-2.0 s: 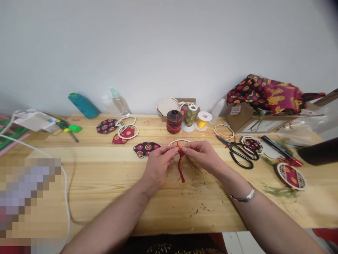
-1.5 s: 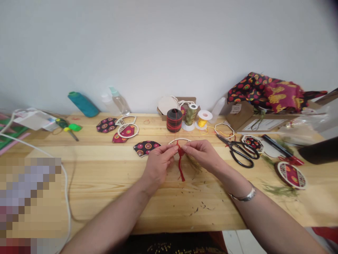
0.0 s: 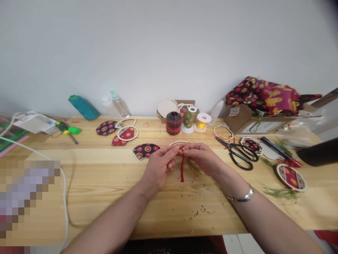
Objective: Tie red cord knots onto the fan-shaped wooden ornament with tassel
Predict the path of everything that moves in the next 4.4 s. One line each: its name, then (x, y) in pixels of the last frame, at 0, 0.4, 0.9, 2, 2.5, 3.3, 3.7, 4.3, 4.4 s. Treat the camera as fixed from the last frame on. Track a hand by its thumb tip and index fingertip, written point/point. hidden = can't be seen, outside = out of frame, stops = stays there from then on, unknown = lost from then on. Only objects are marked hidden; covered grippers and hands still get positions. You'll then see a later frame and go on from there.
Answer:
red cord: (183, 157) (183, 160) (168, 159) (177, 163) (180, 166) (182, 156) stops
left hand: (179, 147)/(182, 147) (179, 148)/(178, 149) (166, 138)/(164, 145) (181, 150)/(183, 148) (180, 150)/(184, 148) (183, 152)/(184, 156) stops
right hand: (182, 153)/(181, 154) (182, 155)/(181, 157) (220, 202)/(214, 212) (180, 159)/(177, 145) (181, 154)/(175, 151) (183, 147)/(183, 152) stops

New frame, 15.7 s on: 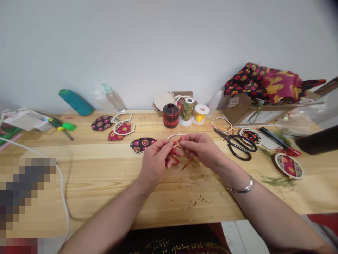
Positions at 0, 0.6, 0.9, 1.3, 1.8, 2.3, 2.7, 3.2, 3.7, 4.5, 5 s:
right hand: (179, 142)/(180, 145) (179, 142)/(179, 145) (178, 142)/(179, 144) (177, 143)/(179, 146) (186, 130)/(179, 140) (180, 142)/(180, 144) (181, 140)/(181, 143) (181, 141)/(180, 143) (182, 139)/(182, 143) (180, 142)/(179, 145) (181, 141)/(182, 144)

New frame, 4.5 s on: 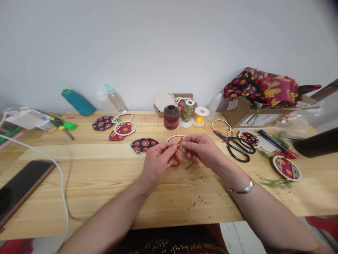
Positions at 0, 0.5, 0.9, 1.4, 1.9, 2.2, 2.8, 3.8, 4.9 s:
red cord: (179, 147) (178, 147) (180, 146) (180, 146) (181, 146) (181, 146) (185, 145) (196, 134) (180, 153)
left hand: (179, 145)/(181, 147) (176, 143)/(180, 147) (178, 146)/(180, 153) (178, 146)/(181, 151) (177, 146)/(180, 152) (177, 146)/(180, 151) (187, 155)/(187, 157) (192, 204)/(193, 212) (179, 146)/(182, 147)
right hand: (180, 143)/(179, 146) (181, 142)/(182, 145) (182, 139)/(184, 143) (183, 138)/(185, 142) (183, 137)/(185, 141) (184, 137)/(185, 141) (186, 135)/(188, 141) (198, 127)/(200, 134) (178, 145)/(179, 145)

